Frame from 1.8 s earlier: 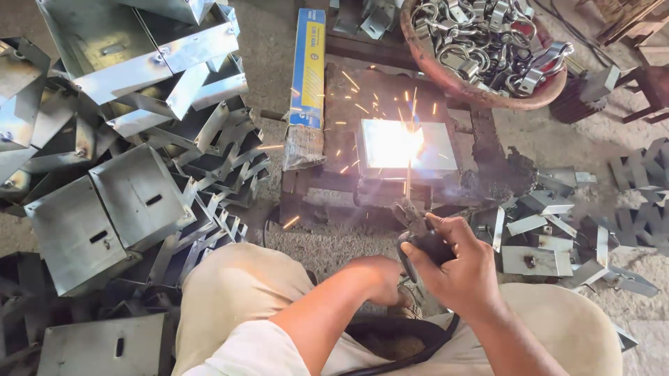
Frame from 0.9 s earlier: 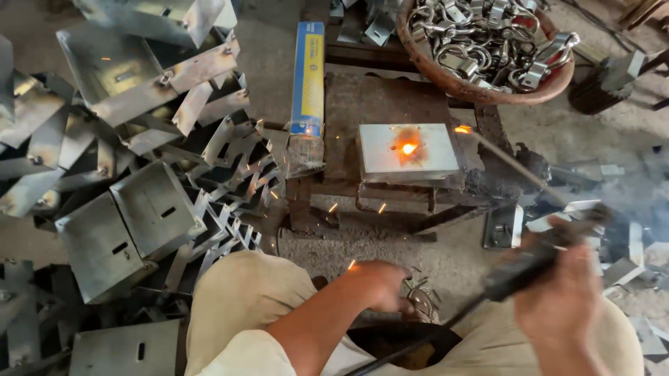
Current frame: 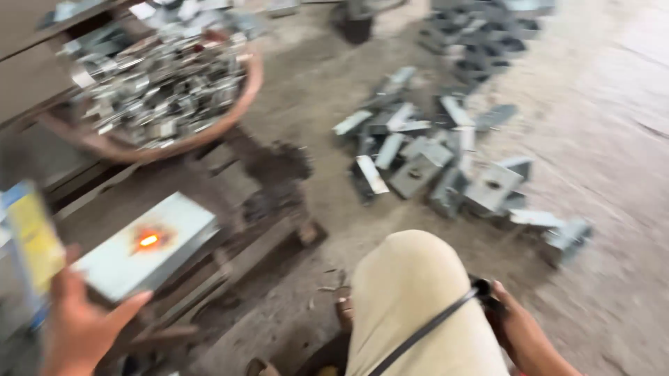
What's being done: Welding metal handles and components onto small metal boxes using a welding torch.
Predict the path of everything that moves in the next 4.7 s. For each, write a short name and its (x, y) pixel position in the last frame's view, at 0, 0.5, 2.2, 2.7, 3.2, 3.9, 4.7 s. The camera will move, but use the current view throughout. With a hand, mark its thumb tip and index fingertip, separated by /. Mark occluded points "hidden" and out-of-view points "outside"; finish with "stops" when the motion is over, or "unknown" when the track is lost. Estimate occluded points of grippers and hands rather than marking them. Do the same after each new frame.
shallow galvanized metal box: (146, 248) (293, 239) hidden hidden (439, 177) stops
shallow galvanized metal box: hidden hidden outside outside (185, 314) (209, 281) (220, 286)
black welding electrode holder: (487, 296) (499, 303) hidden hidden hidden hidden hidden
left hand: (146, 294)/(87, 249) (316, 254)/(317, 174) outside outside outside/(122, 366) (220, 336)/(215, 333) (193, 136)/(148, 118)
right hand: (498, 286)/(478, 299) (544, 284)/(537, 302) unknown

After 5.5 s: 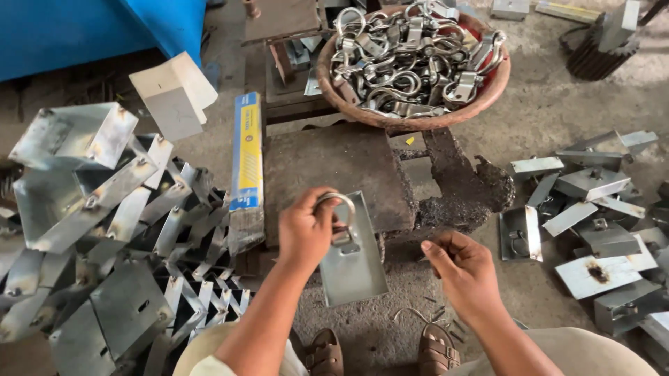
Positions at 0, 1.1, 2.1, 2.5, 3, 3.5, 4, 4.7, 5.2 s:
shallow galvanized metal box: (350, 253) (366, 258) (365, 239) (347, 196) (336, 216) (339, 214) (343, 202) (346, 193) (344, 192)
steel ring handle with bracket: (340, 219) (349, 239) (344, 223) (342, 190) hidden hidden hidden (344, 189) (342, 187)
left hand: (334, 199)/(339, 196) (342, 222)/(341, 205) (319, 203)/(309, 196) (329, 176)/(322, 174) (337, 238)/(330, 216) (337, 204)/(339, 202) (335, 197)/(334, 193) (336, 187)/(336, 183) (329, 186)/(333, 180)
right hand: (427, 245)/(429, 257) (429, 247)/(432, 250) (436, 263)/(451, 216) (438, 246)/(440, 225) (446, 243)/(448, 228) (427, 254)/(427, 243) (448, 264)/(448, 252) unknown

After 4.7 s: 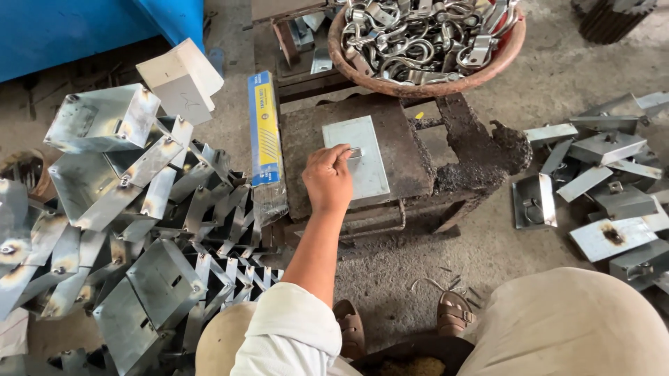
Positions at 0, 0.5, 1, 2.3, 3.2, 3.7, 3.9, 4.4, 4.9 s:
black welding electrode holder: hidden hidden hidden (444, 215) (441, 211) (446, 214) (456, 207) (466, 211) (437, 215)
left hand: (346, 152)/(346, 147) (339, 151)/(343, 145) (338, 151)/(341, 148) (337, 152)/(336, 149) (331, 153)/(334, 148) stops

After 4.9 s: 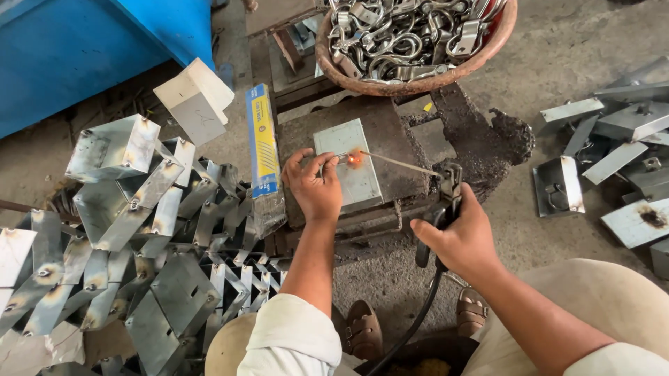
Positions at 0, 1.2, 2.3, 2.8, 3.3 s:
shallow galvanized metal box: (348, 165) (350, 168) (326, 149) (329, 153) (287, 187)
steel ring handle with bracket: hidden hidden hidden (343, 140) (278, 166)
left hand: (335, 161)/(332, 158) (334, 160)/(330, 159) (377, 184)/(310, 172) (304, 172)/(312, 178) (266, 234)/(324, 223)

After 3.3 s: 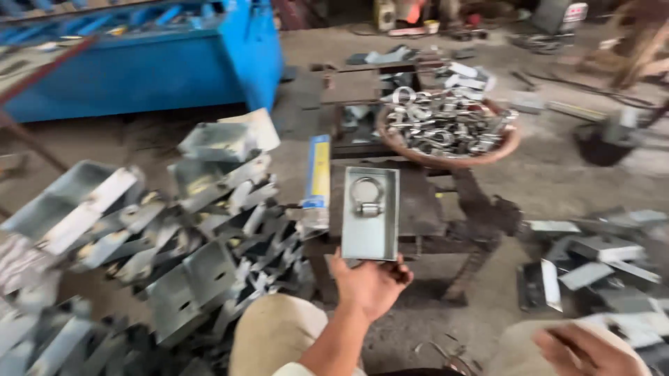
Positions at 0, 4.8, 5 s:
shallow galvanized metal box: (370, 214) (401, 228) (399, 213)
left hand: (338, 249)/(390, 250) (363, 235)/(352, 239) (368, 239)/(349, 231)

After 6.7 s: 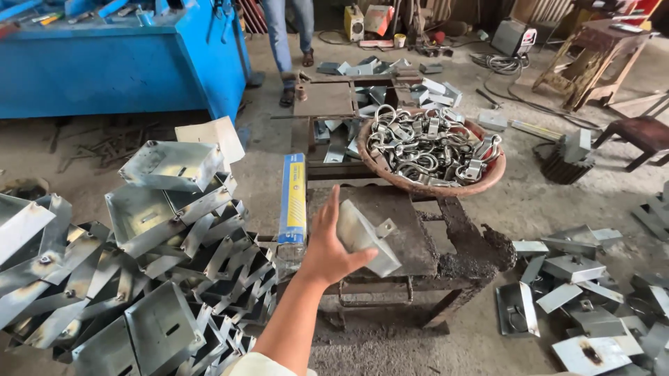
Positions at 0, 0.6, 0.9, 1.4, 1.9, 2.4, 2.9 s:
shallow galvanized metal box: (368, 238) (373, 231) (375, 226) (379, 225) (365, 233) (375, 236) (374, 235)
metal-handled hammer: hidden hidden hidden (279, 106) (442, 204) (485, 201) (439, 217)
left hand: (373, 256)/(335, 186) (388, 242)/(363, 188) (388, 243)/(370, 198) (388, 247)/(373, 201) (372, 257)/(358, 210) (380, 255)/(370, 211) (378, 256)/(366, 215)

